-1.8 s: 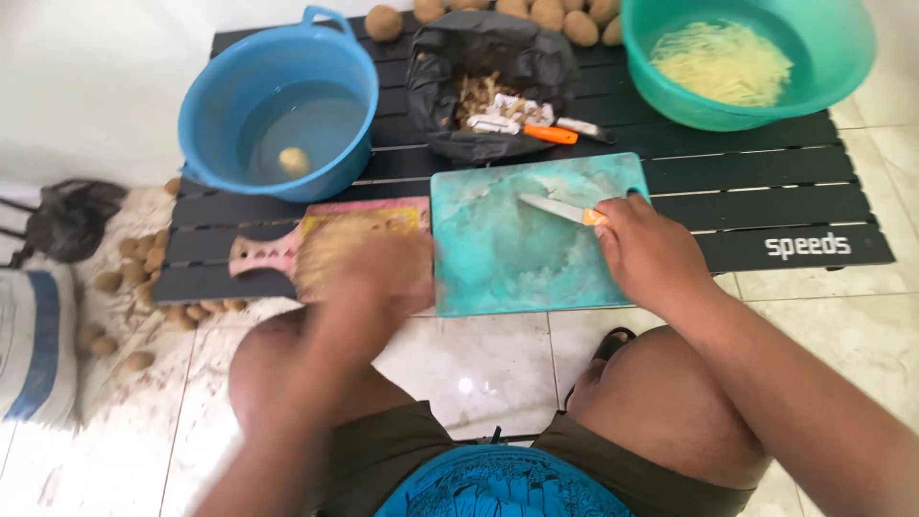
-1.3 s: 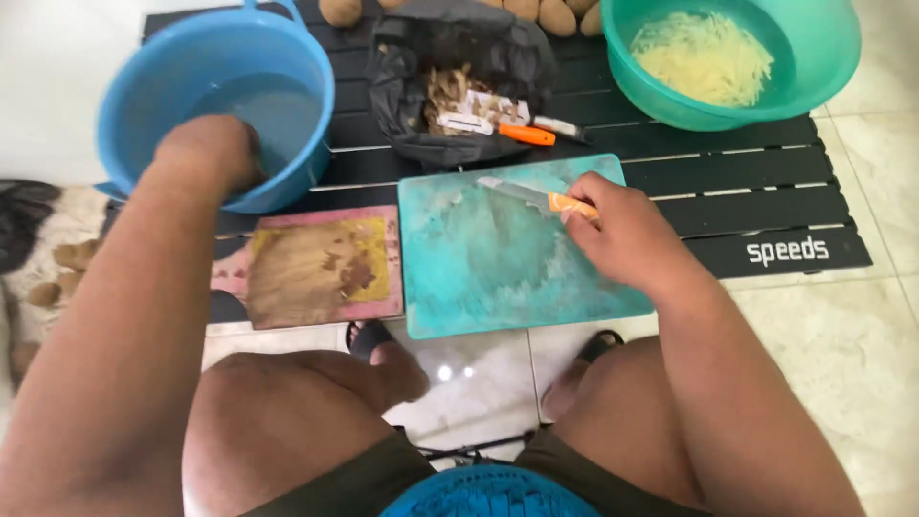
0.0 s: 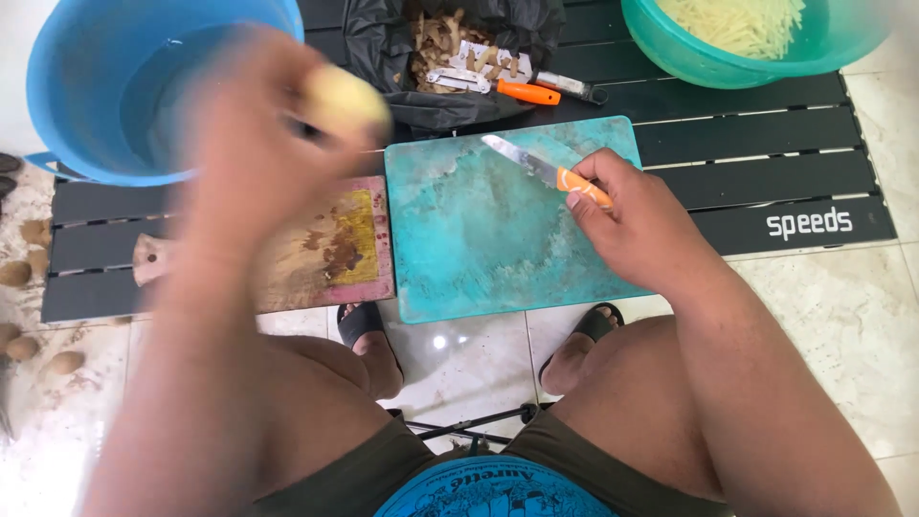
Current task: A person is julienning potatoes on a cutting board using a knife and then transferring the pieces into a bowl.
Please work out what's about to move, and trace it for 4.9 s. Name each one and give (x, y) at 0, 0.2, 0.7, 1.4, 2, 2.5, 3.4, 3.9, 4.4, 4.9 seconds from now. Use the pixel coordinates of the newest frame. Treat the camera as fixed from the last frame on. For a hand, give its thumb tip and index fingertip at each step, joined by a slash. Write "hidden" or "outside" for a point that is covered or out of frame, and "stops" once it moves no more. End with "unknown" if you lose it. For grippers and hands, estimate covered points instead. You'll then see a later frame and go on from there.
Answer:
orange-handled knife: (557, 178) (552, 204) (558, 327) (531, 242) (512, 271) (511, 277) (504, 275) (500, 268) (497, 247) (502, 277)
peeled potato: (345, 105) (474, 214) (469, 358) (468, 221) (478, 226) (487, 232) (482, 236) stops
left hand: (356, 126)/(323, 77) (487, 237)/(459, 202) (477, 392)/(459, 352) (471, 250)/(457, 210) (486, 248)/(469, 214) (495, 255)/(478, 221) (491, 258)/(474, 227) (487, 258)/(471, 228) stops
right hand: (574, 197)/(576, 200) (573, 227)/(574, 219) (564, 350)/(565, 335) (552, 251)/(524, 257) (533, 273)/(514, 314) (527, 284)/(517, 319) (519, 280)/(509, 322) (513, 273)/(505, 316) (510, 258)/(498, 305) (518, 290)/(496, 329)

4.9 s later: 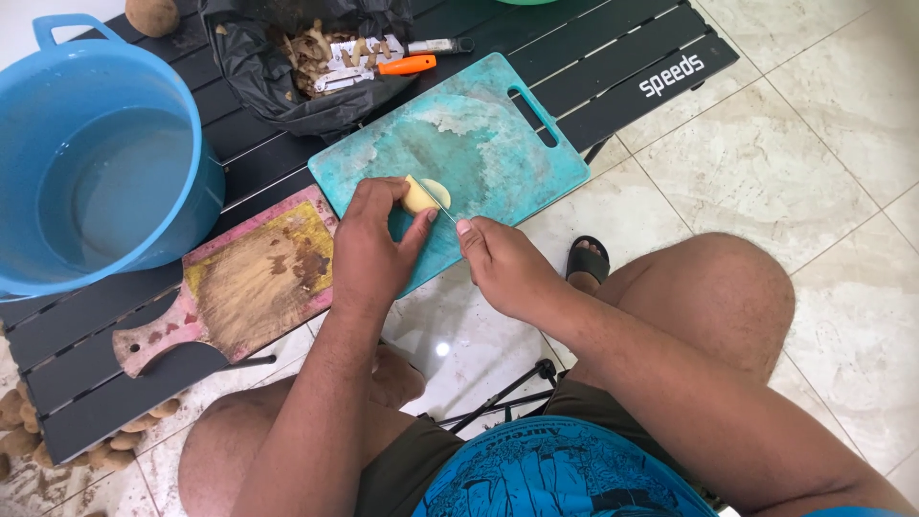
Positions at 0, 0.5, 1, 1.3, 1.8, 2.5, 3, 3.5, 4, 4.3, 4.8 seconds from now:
orange-handled knife: (451, 217) (450, 214) (451, 220) (450, 218) (447, 216) (432, 201) (428, 195) (480, 245) (457, 244) (454, 239) (447, 225)
right hand: (467, 220)/(466, 262) (468, 221)/(469, 263) (465, 224)/(471, 264) (463, 223)/(472, 263) (461, 223)/(467, 262) (444, 206)/(457, 253) (443, 192)/(445, 241) (492, 242)/(489, 277) (472, 246)/(470, 279) (468, 243)/(469, 278) (461, 236)/(464, 264)

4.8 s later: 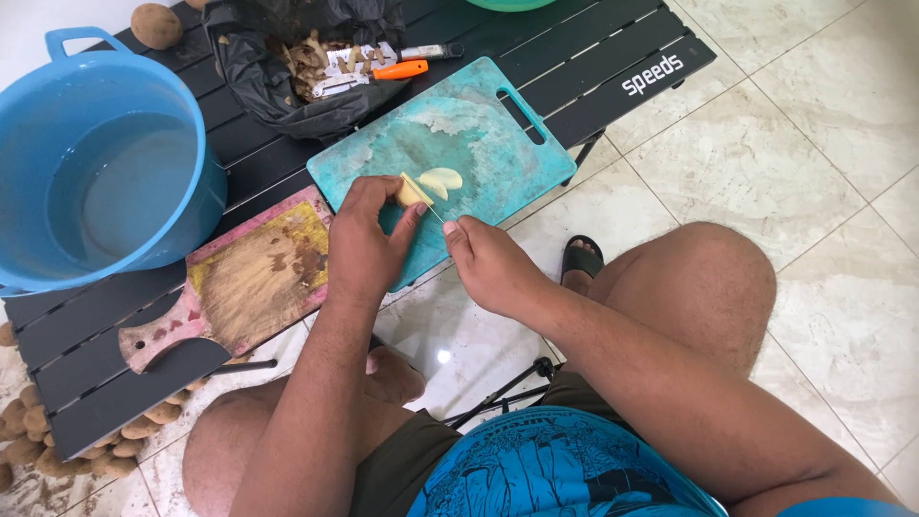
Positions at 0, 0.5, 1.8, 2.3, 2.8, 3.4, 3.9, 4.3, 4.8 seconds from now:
orange-handled knife: (439, 218) (426, 201) (426, 196) (463, 217) (447, 218) (433, 213) (423, 205) (413, 195) (417, 199)
right hand: (453, 228)/(457, 256) (436, 207)/(442, 235) (435, 204)/(445, 247) (476, 208)/(466, 245) (475, 260)/(449, 203) (467, 260)/(434, 212) (457, 258)/(429, 211) (445, 246)/(421, 200) (450, 250)/(422, 206)

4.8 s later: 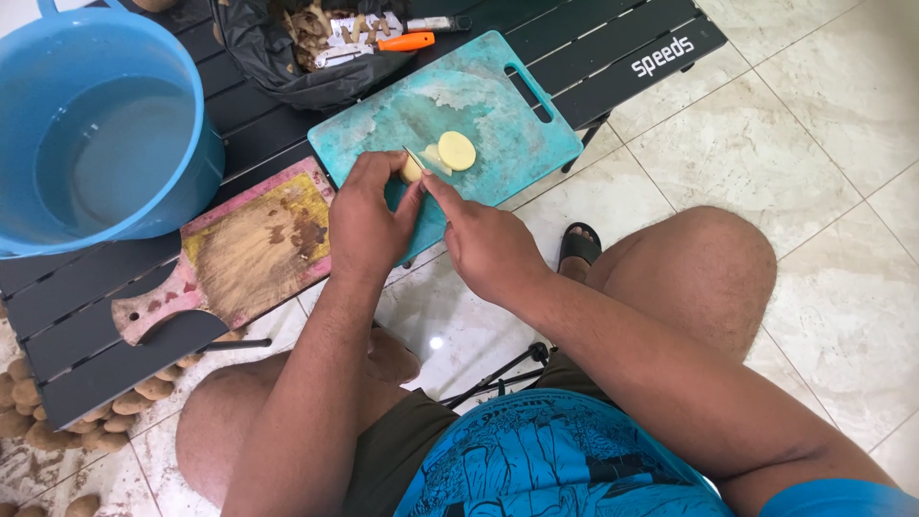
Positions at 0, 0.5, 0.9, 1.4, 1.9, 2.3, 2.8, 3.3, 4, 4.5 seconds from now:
orange-handled knife: (424, 171) (418, 165) (424, 171) (424, 172) (444, 186) (438, 184) (429, 174) (472, 169) (498, 159) (489, 165)
right hand: (455, 224)/(428, 179) (449, 214)/(426, 173) (457, 221)/(432, 181) (455, 222)/(430, 182) (479, 231)/(454, 179) (471, 227)/(446, 187) (458, 221)/(437, 182) (497, 198)/(480, 166) (528, 182)/(508, 159) (518, 193)/(501, 160)

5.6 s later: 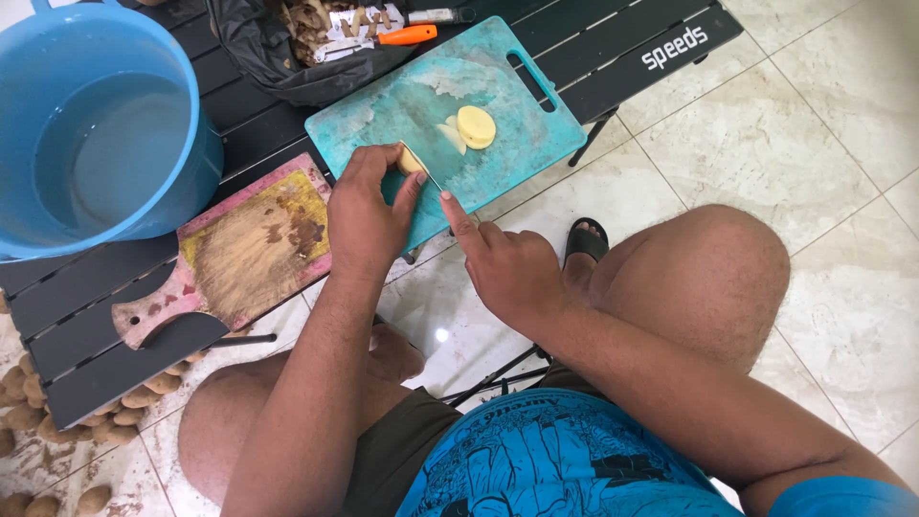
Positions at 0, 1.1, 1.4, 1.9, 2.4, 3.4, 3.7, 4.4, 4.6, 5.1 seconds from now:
orange-handled knife: (439, 188) (428, 173) (422, 163) (422, 164) (427, 170) (438, 182) (467, 156) (503, 156) (478, 180) (444, 191)
right hand: (479, 244)/(443, 197) (471, 230)/(437, 180) (464, 220)/(434, 171) (461, 221)/(435, 174) (465, 228)/(440, 178) (474, 233)/(453, 189) (488, 196)/(470, 146) (530, 177)/(506, 145) (499, 216)/(482, 167) (480, 245)/(457, 199)

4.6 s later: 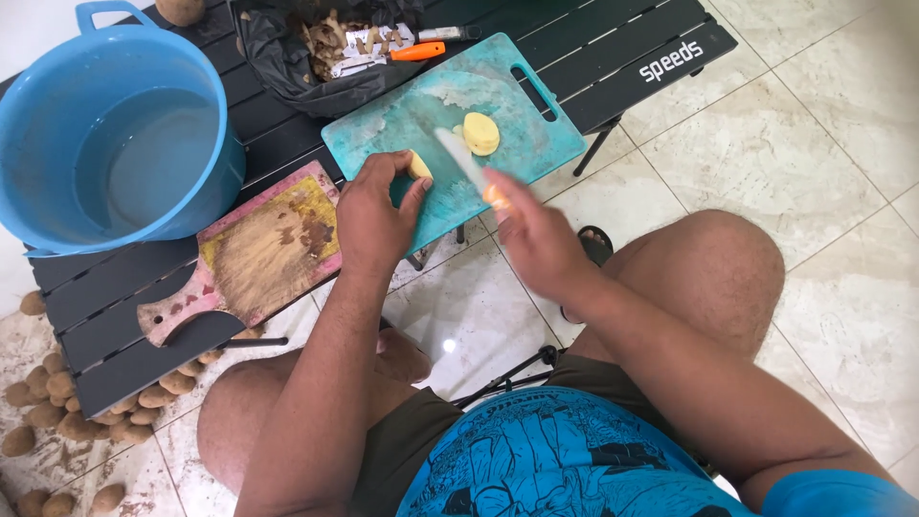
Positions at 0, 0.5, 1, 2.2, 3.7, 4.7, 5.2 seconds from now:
orange-handled knife: (482, 185) (450, 195) (440, 190) (431, 189) (441, 194) (428, 182) (425, 182)
right hand: (502, 218)/(486, 172) (484, 246)/(463, 202) (474, 242)/(452, 197) (462, 239)/(442, 198) (473, 245)/(454, 201) (453, 235)/(438, 188) (455, 239)/(441, 193)

